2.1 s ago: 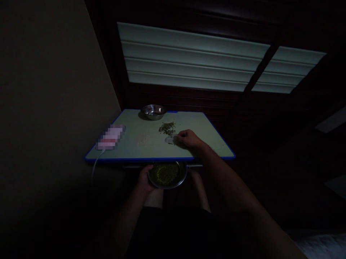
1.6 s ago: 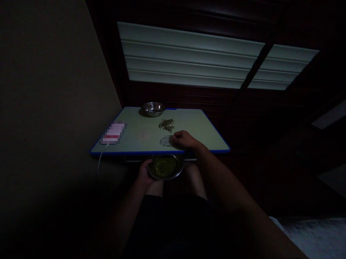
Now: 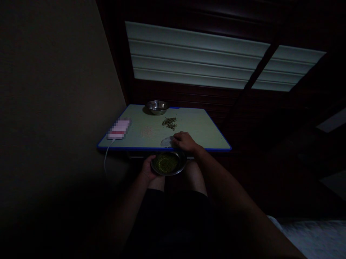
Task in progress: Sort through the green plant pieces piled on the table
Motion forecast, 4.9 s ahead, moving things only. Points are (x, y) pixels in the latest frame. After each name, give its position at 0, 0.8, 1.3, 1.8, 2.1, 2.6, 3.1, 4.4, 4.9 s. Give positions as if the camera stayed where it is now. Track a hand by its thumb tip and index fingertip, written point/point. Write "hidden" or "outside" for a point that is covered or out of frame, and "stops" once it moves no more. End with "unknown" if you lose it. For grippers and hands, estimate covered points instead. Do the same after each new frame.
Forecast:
clear plastic scraper: (168, 142) (167, 143) (167, 142) (178, 128) (181, 122) (179, 124) (176, 127) (178, 128) (180, 127)
right hand: (173, 140)/(174, 143) (173, 140)/(176, 144) (173, 140)/(177, 143) (181, 126)/(182, 127) (186, 126)/(184, 126) (184, 129)/(182, 128) (182, 130)/(180, 130) (183, 129)/(182, 130) (184, 128)/(183, 128)

